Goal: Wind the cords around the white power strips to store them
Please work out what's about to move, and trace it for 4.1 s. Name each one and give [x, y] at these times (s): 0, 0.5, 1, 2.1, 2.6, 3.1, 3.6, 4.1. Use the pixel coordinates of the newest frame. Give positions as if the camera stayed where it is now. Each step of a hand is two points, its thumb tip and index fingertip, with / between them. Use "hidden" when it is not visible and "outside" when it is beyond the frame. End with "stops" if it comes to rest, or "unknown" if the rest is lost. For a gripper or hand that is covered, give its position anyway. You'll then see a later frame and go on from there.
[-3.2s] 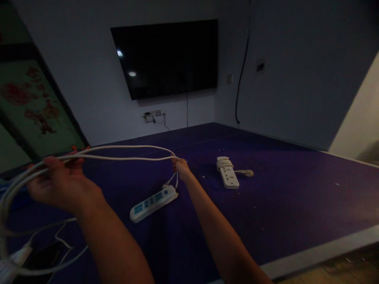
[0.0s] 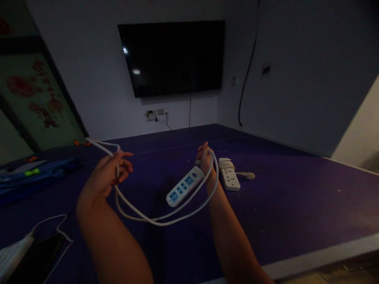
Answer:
white power strip with blue sockets and cord: [185, 186] [181, 188] [176, 191] [193, 184] [191, 187] [182, 190] stops
left hand: [124, 153]/[132, 157] [145, 142]/[149, 146] [176, 148]/[176, 158] [156, 150]/[151, 150] [154, 145]/[146, 142] [177, 155]/[167, 148] [173, 158]/[171, 148] [167, 152]/[167, 145]
right hand: [207, 143]/[199, 152] [182, 135]/[171, 143] [182, 133]/[163, 151] [201, 131]/[200, 140] [177, 151]/[186, 156] [171, 159]/[174, 163] [171, 162]/[174, 165] [163, 160]/[164, 164]

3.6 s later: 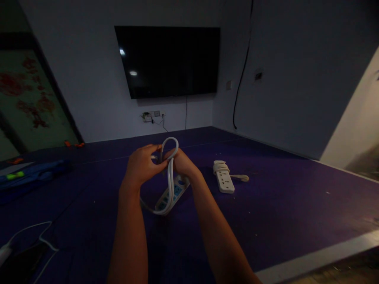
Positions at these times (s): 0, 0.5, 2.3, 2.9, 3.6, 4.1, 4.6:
white power strip with blue sockets and cord: [173, 194] [173, 194] [168, 196] [163, 199] [162, 203] [158, 198] [153, 192]
left hand: [167, 160]/[165, 150] [161, 154]/[161, 147] [180, 156]/[181, 164] [176, 162]/[174, 164] [172, 158]/[172, 161] [159, 158]/[156, 160] [160, 156]/[161, 157]
right hand: [165, 165]/[168, 168] [157, 163]/[158, 166] [169, 160]/[162, 162] unknown

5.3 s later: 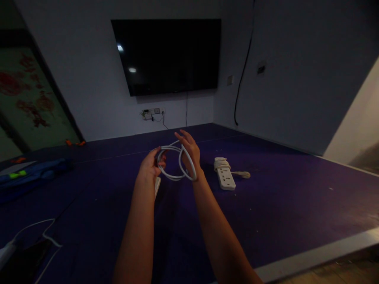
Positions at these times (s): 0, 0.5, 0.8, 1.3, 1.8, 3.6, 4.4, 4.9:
white power strip with blue sockets and cord: [156, 189] [163, 196] [150, 204] [150, 203] [147, 205] [139, 195] [150, 205] [148, 209]
left hand: [162, 148]/[163, 148] [176, 145]/[177, 151] unknown
right hand: [182, 145]/[173, 134] [186, 143]/[177, 137] [179, 146]/[171, 141] [183, 148]/[172, 139] [183, 150]/[174, 129] [175, 160]/[175, 164] [176, 142]/[174, 145] [168, 145]/[164, 145]

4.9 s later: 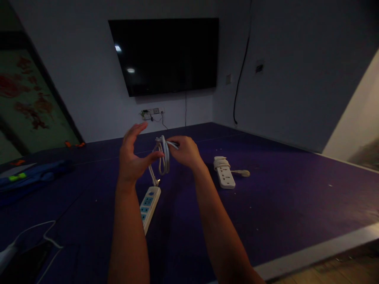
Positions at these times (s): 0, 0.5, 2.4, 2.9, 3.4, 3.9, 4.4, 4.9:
white power strip with blue sockets and cord: [148, 208] [152, 203] [142, 216] [151, 205] [145, 213] [145, 214] [145, 214] [153, 201]
left hand: [163, 150]/[149, 127] [168, 161]/[171, 141] [174, 150]/[171, 148] [153, 152]/[149, 150] [134, 167]/[134, 164] [127, 169]/[127, 165] [136, 158]/[132, 148] [165, 156]/[170, 145]
right hand: [167, 145]/[163, 145] [163, 153]/[162, 151] [176, 129]/[167, 127] [171, 138]/[170, 150] [154, 166]/[147, 165] [155, 175]/[149, 170] [160, 152]/[159, 157] [164, 158]/[163, 158]

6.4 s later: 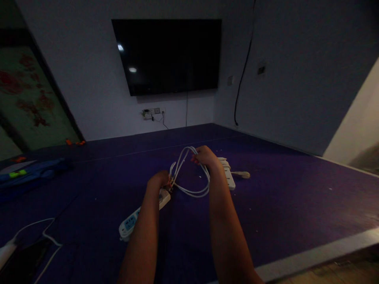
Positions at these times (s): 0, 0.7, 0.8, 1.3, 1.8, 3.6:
white power strip with blue sockets and cord: [144, 215] [140, 212] [139, 213] [141, 213] [139, 214] [135, 149]
left hand: [174, 188]/[172, 185] [164, 179]/[162, 180] [163, 180]/[161, 181] [152, 166]/[153, 171] [165, 152]/[167, 155] [153, 148]/[142, 134]
right hand: [193, 158]/[191, 159] [189, 168]/[187, 168] [189, 170]/[187, 170] [193, 169]/[198, 160] [167, 158]/[163, 159] [170, 141]/[169, 131]

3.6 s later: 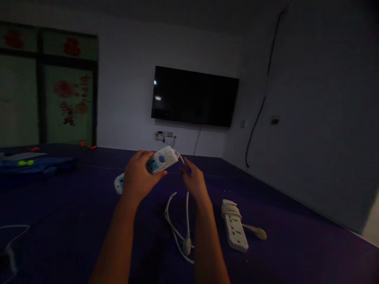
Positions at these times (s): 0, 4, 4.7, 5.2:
white power strip with blue sockets and cord: [148, 167] [156, 170] [154, 166] [145, 169]
left hand: [166, 171]/[160, 156] [172, 176]/[170, 160] [168, 171]/[167, 154] [163, 167]/[158, 154]

